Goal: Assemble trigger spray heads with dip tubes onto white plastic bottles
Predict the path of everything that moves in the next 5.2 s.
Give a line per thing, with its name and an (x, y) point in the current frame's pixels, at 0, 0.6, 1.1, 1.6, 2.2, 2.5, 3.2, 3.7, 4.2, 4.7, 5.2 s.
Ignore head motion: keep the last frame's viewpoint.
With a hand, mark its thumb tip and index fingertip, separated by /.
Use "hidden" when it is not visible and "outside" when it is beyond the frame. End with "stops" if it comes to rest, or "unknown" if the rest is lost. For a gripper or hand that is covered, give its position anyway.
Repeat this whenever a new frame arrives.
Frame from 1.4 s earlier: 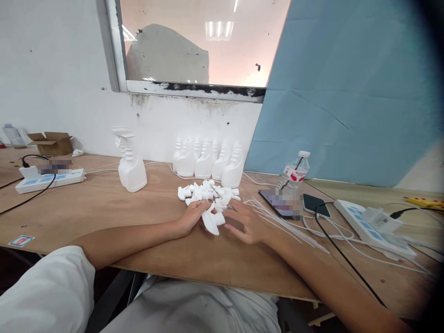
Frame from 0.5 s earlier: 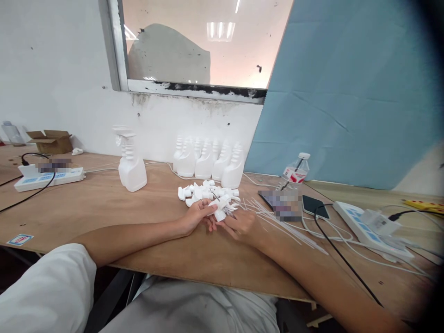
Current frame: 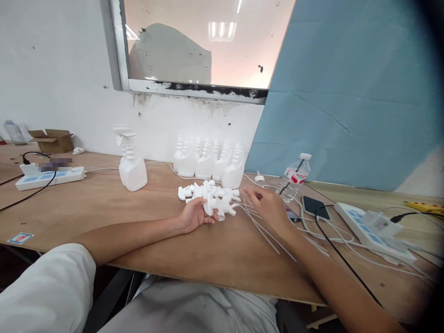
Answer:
white trigger spray head: (212, 208) (209, 208) (199, 195) (201, 196) (203, 197) (203, 196) (206, 196) (204, 200) (209, 207) (211, 205) hidden
thin metal tool with white collar: (259, 179) (252, 182) hidden hidden hidden hidden hidden hidden (240, 190) (250, 189) (246, 191)
left hand: (208, 199)/(215, 206) (209, 195)/(214, 207) (203, 190)/(203, 196) (210, 201)/(210, 196) (206, 191)/(205, 198) (204, 189)/(204, 197) (200, 187)/(209, 198) (207, 195)/(208, 195) (210, 210)/(215, 201) (205, 211)/(219, 201) (147, 158)/(137, 154)
right hand: (246, 190)/(253, 201) (239, 199)/(239, 200) (227, 227)/(244, 236) (225, 223)/(246, 229) (224, 221)/(244, 229) (225, 219)/(245, 231) (224, 218)/(242, 230) (226, 213)/(240, 227) (228, 209)/(227, 213) (227, 209)/(227, 203) (226, 211)/(225, 205)

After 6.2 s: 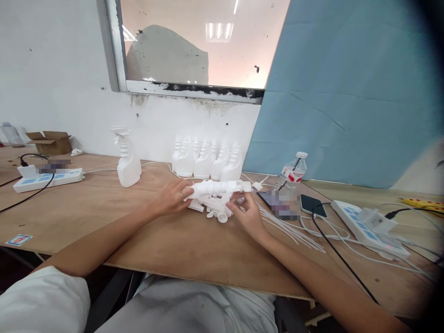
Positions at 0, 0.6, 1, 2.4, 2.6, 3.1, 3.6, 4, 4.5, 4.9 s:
white plastic bottle: (203, 191) (201, 191) (206, 194) hidden (194, 166) (211, 165) (213, 168) stops
white trigger spray head: (241, 189) (241, 211) (246, 203) (256, 192) (263, 190) (263, 193) (256, 193) (252, 197) (227, 204) (214, 202)
thin metal tool with white collar: (257, 186) (259, 187) (254, 180) (269, 177) (282, 179) (280, 180) (271, 179) (273, 181) (250, 188) (249, 188)
right hand: (227, 203)/(232, 194) (224, 208)/(234, 193) (231, 202)/(237, 195) (241, 193)/(248, 191) (247, 190)/(255, 190) (245, 194)/(253, 191) (241, 196)/(247, 190) (241, 199)/(246, 192) (227, 212)/(227, 196) (230, 206)/(228, 195)

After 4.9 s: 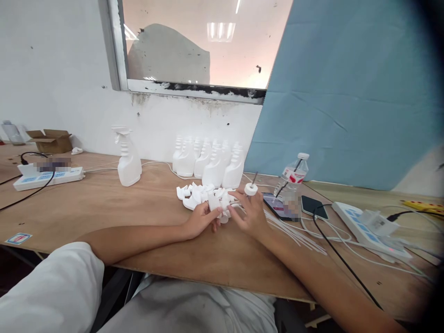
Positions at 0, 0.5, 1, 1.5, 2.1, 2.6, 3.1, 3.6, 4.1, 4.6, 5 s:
white trigger spray head: (216, 203) (214, 204) (213, 203) (211, 202) (201, 191) (203, 191) stops
thin metal tool with white collar: (250, 189) (235, 193) (246, 186) (256, 181) hidden hidden hidden hidden hidden hidden hidden
left hand: (222, 208)/(220, 213) (223, 208)/(220, 208) (222, 206)/(219, 207) (220, 205)/(219, 201) (206, 185)/(200, 193) (211, 195)/(207, 191) unknown
right hand: (231, 206)/(229, 196) (227, 210)/(222, 203) (228, 208)/(224, 202) (246, 196)/(244, 187) (224, 221)/(234, 230) (223, 224)/(242, 231) (222, 219)/(242, 226) (223, 226)/(241, 233) (224, 224)/(241, 233) (223, 221)/(243, 226) (223, 224)/(242, 228)

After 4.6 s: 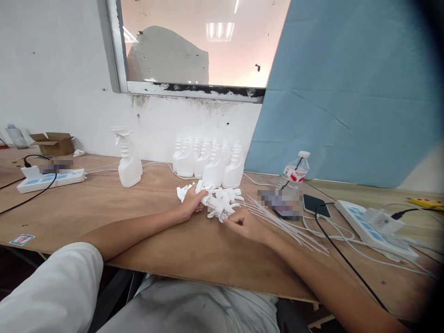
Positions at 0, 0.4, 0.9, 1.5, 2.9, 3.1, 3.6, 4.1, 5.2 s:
white trigger spray head: (204, 193) (204, 194) (203, 194) (203, 192) (206, 195) (205, 196) (203, 192) (183, 172) (191, 214)
left hand: (208, 193)/(203, 192) (208, 194)/(204, 193) (208, 191)/(203, 194) (207, 196)/(207, 191) (207, 186)/(206, 200) (207, 186)/(205, 200) (209, 185)/(206, 196) (191, 175)/(184, 171) (134, 160)/(117, 150)
right hand: (223, 220)/(243, 226) (223, 224)/(242, 228) (222, 225)/(241, 231) (222, 229)/(239, 233) (224, 217)/(242, 227) (226, 217)/(244, 228) (223, 219)/(238, 231) (225, 213)/(224, 212) (223, 214)/(220, 212)

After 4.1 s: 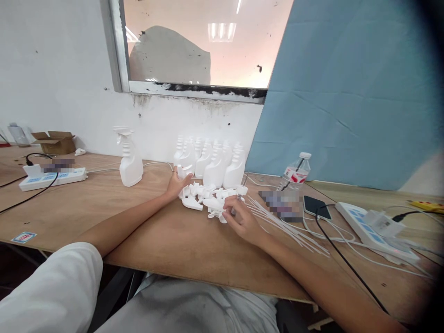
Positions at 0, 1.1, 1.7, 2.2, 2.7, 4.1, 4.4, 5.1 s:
white trigger spray head: (184, 172) (190, 214) stops
white plastic bottle: (131, 169) (131, 169) (149, 169) (203, 193) (199, 188) (199, 187) (204, 195) (158, 186)
white trigger spray head: (123, 134) (123, 134) (149, 136) (244, 218) (233, 210) (237, 209) (243, 205) (240, 199)
thin metal tool with white collar: hidden hidden hidden (245, 188) (235, 192) (236, 188) (242, 183) (258, 179)
left hand: (192, 175)/(184, 171) (135, 159)/(118, 149) (154, 173)/(144, 164) (189, 195)/(196, 189) (179, 184)/(192, 182) (182, 186)/(195, 182) (186, 200)/(192, 184) (155, 176)/(156, 181)
right hand: (225, 213)/(225, 212) (224, 215)/(221, 212) (224, 213)/(221, 212) (221, 216)/(224, 198) (228, 221)/(220, 204) (229, 204)/(233, 208) (233, 206)/(237, 204) (235, 203)/(240, 196)

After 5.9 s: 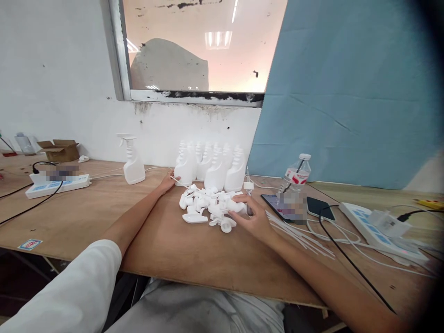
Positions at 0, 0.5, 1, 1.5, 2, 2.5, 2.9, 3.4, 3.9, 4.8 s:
white plastic bottle: (183, 169) (197, 171) stops
white trigger spray head: (238, 208) (236, 209) (242, 204) (227, 206) (223, 209) (222, 208) (223, 208) (218, 204) (217, 201) (212, 186)
thin metal tool with white collar: (248, 186) (246, 187) (268, 185) (251, 188) (245, 188) (239, 194) (241, 196) (252, 185) (246, 191) (233, 201)
left hand: (182, 177)/(178, 171) (193, 182)/(190, 175) (212, 185)/(212, 185) (236, 219)/(227, 192) (228, 213)/(228, 202) (233, 210)/(229, 207) (232, 212)/(229, 208) (227, 205)/(223, 201) (225, 201)/(221, 196) (221, 192)/(217, 185)
right hand: (231, 211)/(234, 203) (229, 213)/(232, 204) (236, 206)/(244, 199) (231, 218)/(231, 202) (233, 211)/(231, 204) (230, 215)/(237, 220) (229, 216)/(239, 222) (236, 202)/(242, 205) unknown

